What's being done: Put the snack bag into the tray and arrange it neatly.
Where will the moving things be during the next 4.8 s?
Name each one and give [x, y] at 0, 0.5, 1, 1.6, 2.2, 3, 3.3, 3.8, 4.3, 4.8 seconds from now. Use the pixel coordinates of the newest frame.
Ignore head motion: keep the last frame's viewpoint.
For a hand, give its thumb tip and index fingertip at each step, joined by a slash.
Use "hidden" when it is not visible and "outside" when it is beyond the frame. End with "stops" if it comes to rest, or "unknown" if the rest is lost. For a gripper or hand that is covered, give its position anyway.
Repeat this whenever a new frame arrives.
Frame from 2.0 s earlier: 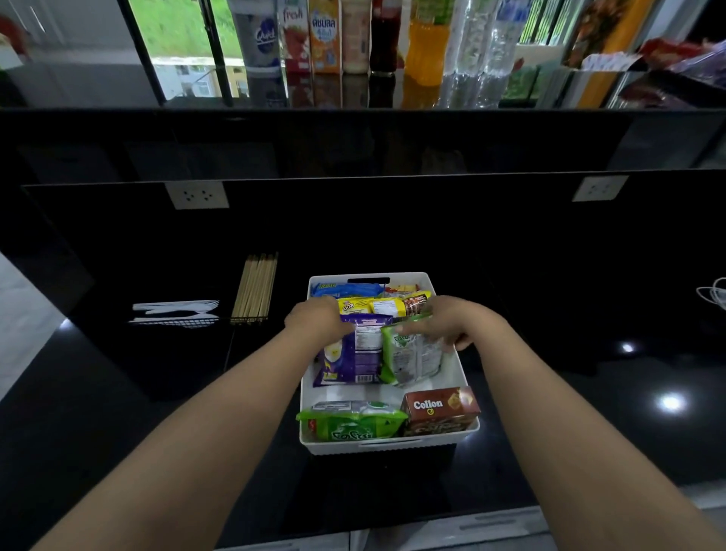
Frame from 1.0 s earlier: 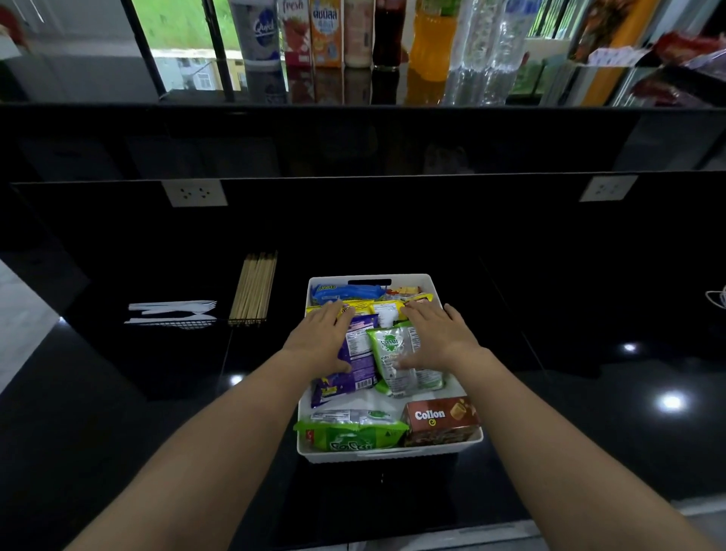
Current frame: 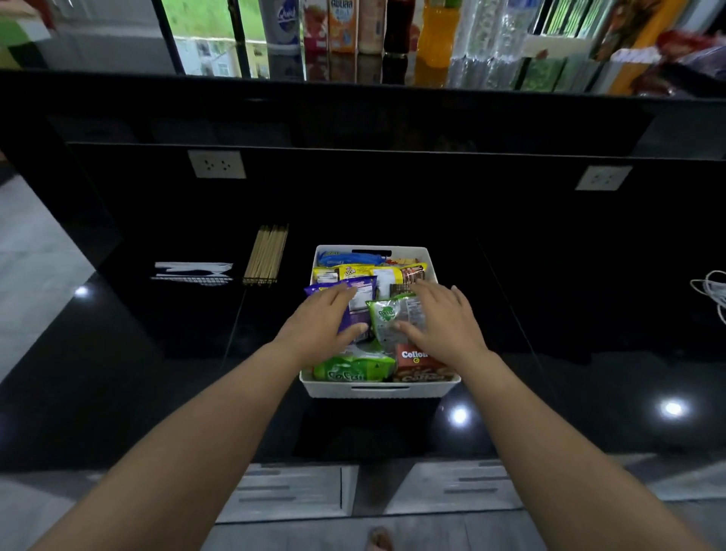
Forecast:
white plastic basket tray: [377, 326] [377, 326] [377, 326] [377, 326] [377, 326] [377, 323] [373, 319] [365, 314] [301, 299] [189, 254]
purple snack bag: [349, 304] outside stops
light green and silver snack bag: [396, 319] [400, 294] stops
green snack bag: [354, 367] [364, 364] [346, 336] [347, 346] [144, 43] stops
brown Collon box: [422, 362] [416, 363] [399, 335] [403, 333] [406, 327] stops
left hand: [365, 323]/[355, 280] [349, 373]/[360, 342] [348, 317]/[362, 279] [360, 322]/[365, 285] [324, 314]/[288, 290] [320, 306]/[306, 291] [317, 301]/[313, 291] [309, 292]/[305, 277] [216, 266]/[214, 250] [49, 179]/[87, 182]
right hand: [395, 319]/[413, 280] [408, 377]/[416, 342] [400, 330]/[400, 289] [392, 321]/[398, 283] [435, 314]/[464, 301] [437, 308]/[443, 296] [435, 306]/[439, 294] [424, 302]/[435, 287] [373, 264]/[380, 249] [290, 185]/[288, 189]

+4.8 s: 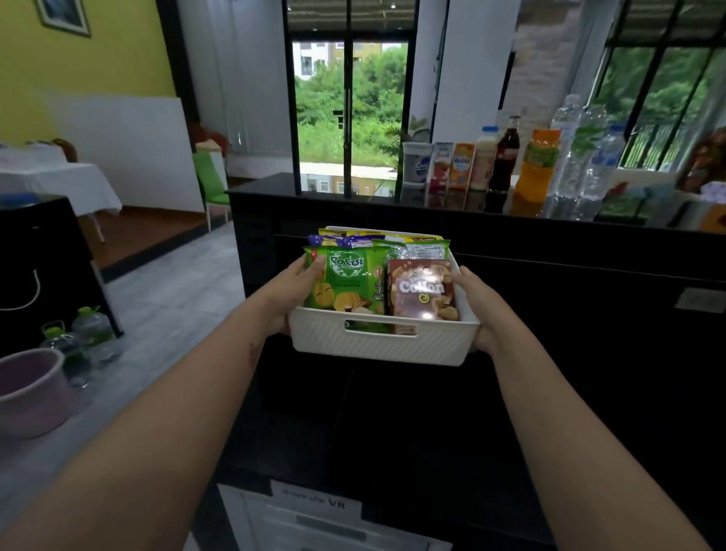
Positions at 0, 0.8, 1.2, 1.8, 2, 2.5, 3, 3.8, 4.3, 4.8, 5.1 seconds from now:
white plastic basket tray: [382, 307] [360, 209] [350, 197] [342, 185] stops
green snack bag: [346, 279] [346, 279] [346, 279] [346, 279] [346, 279] [346, 279] [308, 136] [290, 109] [310, 125] [313, 134] [317, 136]
brown Collon box: [422, 290] [422, 290] [422, 290] [422, 290] [422, 290] [422, 290] [358, 150] [351, 126] [356, 136] [355, 141] [353, 144]
left hand: [324, 256]/[329, 259] [293, 146]/[295, 178] [292, 135]/[303, 161] [286, 133]/[298, 158] [289, 135]/[301, 156] [300, 132]/[288, 126] [328, 151]/[322, 140] [303, 111]/[307, 119] [325, 131]/[309, 146] [324, 142]/[322, 139] [328, 140]/[326, 140]
right hand: [447, 273]/[446, 275] [419, 171]/[407, 180] [402, 164]/[388, 170] [388, 154]/[377, 158] [387, 153]/[379, 157] [378, 139]/[397, 131] [358, 159]/[369, 152] [372, 110]/[381, 107] [370, 126]/[381, 136] [356, 142]/[373, 145] [345, 135]/[376, 148]

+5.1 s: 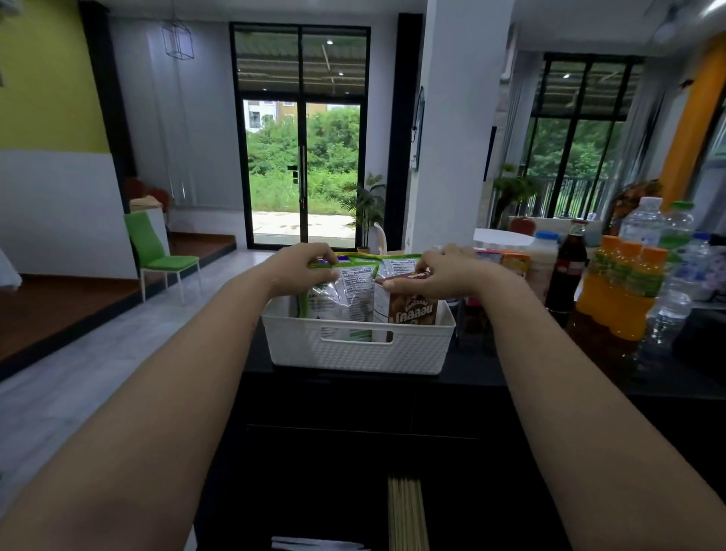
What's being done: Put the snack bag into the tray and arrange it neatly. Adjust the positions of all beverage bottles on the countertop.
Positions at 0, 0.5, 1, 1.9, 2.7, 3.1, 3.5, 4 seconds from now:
brown Collon box: [406, 303] [396, 303] [399, 302] [395, 293] [395, 293] [395, 293] [395, 293] hidden
left hand: [341, 273]/[335, 269] [314, 259]/[337, 249] [351, 278]/[349, 279] [363, 282]/[350, 259] [584, 369]/[547, 318] outside/[700, 324] outside outside/[723, 231]
right hand: [385, 282]/[415, 279] [371, 266]/[385, 270] [368, 266]/[385, 283] [405, 286]/[412, 269] [624, 371]/[631, 331] outside outside outside

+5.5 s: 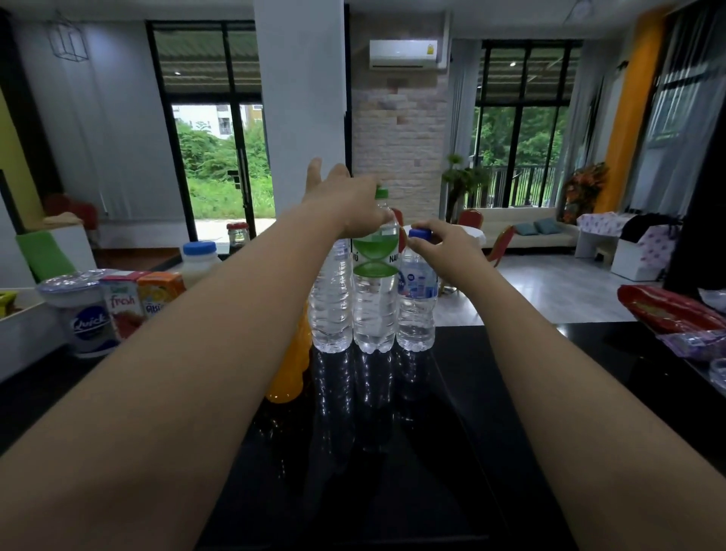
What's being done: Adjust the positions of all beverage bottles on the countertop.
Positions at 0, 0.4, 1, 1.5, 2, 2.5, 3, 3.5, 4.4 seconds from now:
small water bottle with blue cap: [417, 291] [417, 291] [417, 292] [417, 292] [395, 294] stops
tall water bottle with white cap: [331, 284] [331, 284] [331, 284] [331, 284] [331, 284] [320, 270] [322, 271] [327, 272] [316, 271]
left hand: [393, 208]/[376, 188] [397, 210]/[371, 186] [395, 210]/[371, 181] [395, 216]/[373, 176] [333, 212]/[302, 180] [332, 226]/[316, 198] [334, 226]/[320, 203] [341, 224]/[316, 208] [255, 250]/[262, 235]
right hand: [408, 236]/[410, 225] [411, 239]/[410, 226] [401, 244]/[419, 228] [402, 264]/[424, 241] [392, 196]/[402, 179] [317, 185]/[322, 178] [319, 185]/[327, 182] [328, 187]/[332, 181] [280, 226]/[287, 210]

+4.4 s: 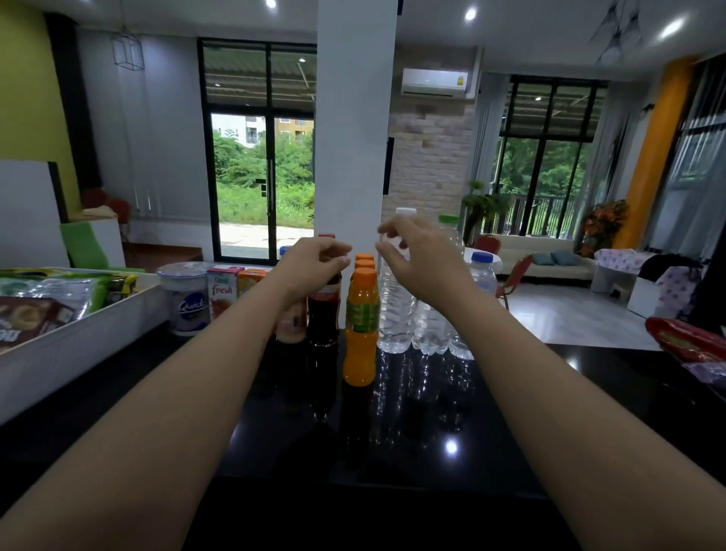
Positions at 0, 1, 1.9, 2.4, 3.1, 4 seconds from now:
milk drink bottle with blue cap: [292, 309] [292, 309] [292, 309] [292, 309] hidden [284, 296]
left hand: [349, 258]/[351, 247] [368, 263]/[368, 259] [368, 261]/[372, 260] [356, 223]/[356, 223] [372, 254]/[368, 252] [308, 247]/[294, 234]
right hand: [378, 241]/[380, 229] [359, 281]/[369, 268] [360, 279]/[368, 266] [359, 280]/[367, 267] [358, 281]/[365, 270] [318, 236]/[320, 220]

